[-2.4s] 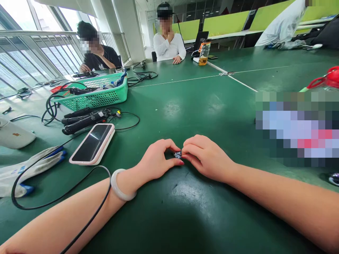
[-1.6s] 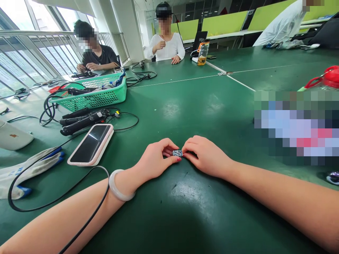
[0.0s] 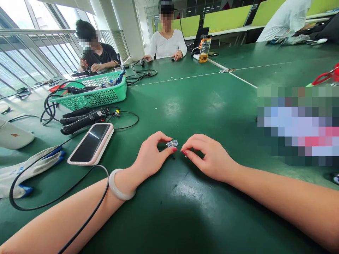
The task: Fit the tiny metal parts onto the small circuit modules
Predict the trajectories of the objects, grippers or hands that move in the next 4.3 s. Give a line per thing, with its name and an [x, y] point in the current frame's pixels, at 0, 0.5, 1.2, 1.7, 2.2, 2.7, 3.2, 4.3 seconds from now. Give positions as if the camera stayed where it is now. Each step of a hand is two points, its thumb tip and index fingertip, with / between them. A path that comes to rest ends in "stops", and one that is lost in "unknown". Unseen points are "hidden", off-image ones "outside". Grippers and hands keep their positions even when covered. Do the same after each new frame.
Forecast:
small blue circuit module: [172, 143] [172, 144] [176, 150] [175, 147] [176, 149] [177, 150] [178, 154] [179, 153]
left hand: [176, 148]/[171, 144] [176, 149]/[169, 143] [182, 158]/[173, 150] [180, 155]/[172, 148] [180, 155]/[173, 149] [180, 157]/[174, 150] [182, 161]/[174, 154] [184, 155]/[183, 149]
right hand: [185, 152]/[181, 155] [180, 159]/[179, 162] [186, 149]/[184, 151] [187, 152]/[185, 151] [187, 151]/[185, 155] [192, 147]/[191, 149] [188, 147]/[188, 153] [179, 161]/[185, 157]

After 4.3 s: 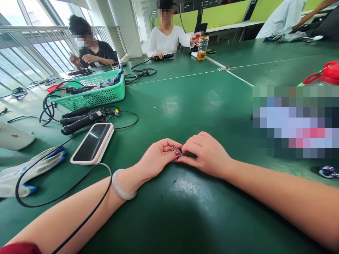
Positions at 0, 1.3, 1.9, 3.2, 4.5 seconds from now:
small blue circuit module: [178, 152] [134, 128] [166, 141] [170, 143] [177, 149]
left hand: [183, 153]/[182, 148] [134, 129]/[135, 126] [167, 141]/[170, 144] [172, 145]/[176, 141] [177, 154]/[184, 143]
right hand: [177, 159]/[183, 155] [186, 149]/[184, 151] [184, 151]/[182, 149] [184, 148]/[177, 151] [181, 148]/[179, 151]

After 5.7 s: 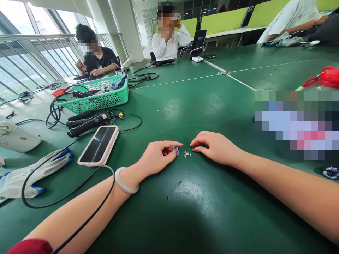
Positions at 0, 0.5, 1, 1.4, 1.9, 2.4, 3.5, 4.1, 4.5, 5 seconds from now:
left hand: [176, 152]/[182, 146] [180, 155]/[179, 148] [186, 162]/[180, 154] [186, 162]/[179, 154] [179, 156]/[177, 150] [184, 160]/[175, 153] [183, 155]/[174, 150] [181, 153]/[174, 149] [181, 152]/[174, 148] [184, 159]/[176, 153]
right hand: [194, 148]/[193, 148] [193, 146]/[193, 151] [185, 155]/[185, 158] [186, 154]/[184, 156] [186, 154]/[186, 157] [187, 153]/[186, 154] [185, 152]/[184, 155] [184, 152]/[185, 155] [182, 151]/[185, 153] [185, 148]/[185, 151]

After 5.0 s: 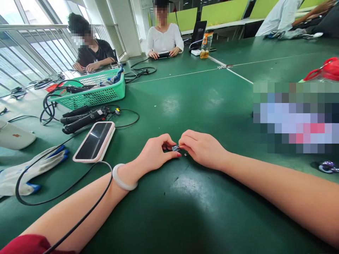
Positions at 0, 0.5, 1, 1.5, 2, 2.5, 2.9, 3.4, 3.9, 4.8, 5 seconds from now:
small blue circuit module: [176, 148] [174, 144] [176, 148] [176, 149] [177, 152] [176, 147] [176, 147] hidden hidden [173, 139] [178, 144]
tiny metal part: [185, 155] [185, 155] [185, 154] [183, 147] [179, 150] hidden hidden hidden hidden hidden hidden
left hand: [181, 155]/[173, 149] [178, 149]/[171, 145] [181, 155]/[173, 149] [181, 156]/[172, 150] [183, 159]/[174, 152] [180, 152]/[176, 145] [179, 148]/[182, 141] [139, 139]/[144, 138] [140, 136]/[144, 135] [176, 141]/[180, 133] [181, 145]/[184, 137]
right hand: [182, 144]/[182, 147] [187, 150]/[185, 151] [186, 150]/[187, 154] [188, 145]/[188, 149] [183, 149]/[182, 153] [182, 150]/[182, 147] [178, 152]/[184, 151] [189, 139]/[196, 143] [188, 142]/[195, 145] [182, 151]/[179, 144] [179, 155]/[175, 146]

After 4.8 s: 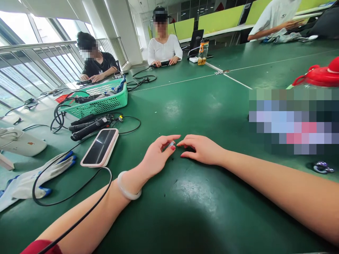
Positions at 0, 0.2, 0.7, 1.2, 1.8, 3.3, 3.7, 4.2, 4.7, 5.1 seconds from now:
small blue circuit module: [172, 144] [176, 148] [168, 143] [172, 145] [172, 145] [176, 151] [170, 145] [174, 148] [176, 150] [172, 146]
left hand: [174, 146]/[178, 137] [179, 150]/[182, 141] [170, 141]/[173, 137] [173, 148]/[177, 141] [174, 149]/[175, 140] [176, 155]/[180, 147] [171, 149]/[174, 143] [177, 151]/[176, 144] [183, 158]/[175, 150] [178, 150]/[171, 145]
right hand: [181, 155]/[178, 148] [178, 158]/[175, 150] [175, 166]/[170, 159] [179, 156]/[179, 159] [183, 152]/[183, 156] [182, 153]/[180, 147] [181, 157]/[181, 159] [182, 149]/[180, 152] [182, 151]/[181, 154] [184, 149]/[175, 147]

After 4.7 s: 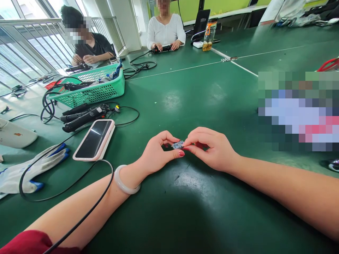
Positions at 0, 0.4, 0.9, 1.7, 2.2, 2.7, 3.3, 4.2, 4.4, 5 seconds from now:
small blue circuit module: [178, 145] [174, 140] [171, 138] [168, 134] [168, 136] [171, 141] [172, 143] [177, 150] [177, 150] [173, 143]
left hand: [186, 154]/[177, 145] [180, 144]/[173, 139] [177, 141]/[172, 135] [174, 137]/[169, 133] [173, 138]/[170, 133] [176, 145]/[172, 139] [177, 147]/[172, 142] [184, 158]/[178, 151] [184, 157]/[178, 150] [179, 146]/[173, 144]
right hand: [186, 146]/[184, 149] [188, 144]/[177, 141] [177, 147]/[177, 146] [181, 143]/[172, 145] [179, 146]/[173, 147] [183, 143]/[181, 146] [184, 144]/[185, 147] [183, 146]/[182, 152] [184, 146]/[181, 151] [180, 150]/[180, 152]

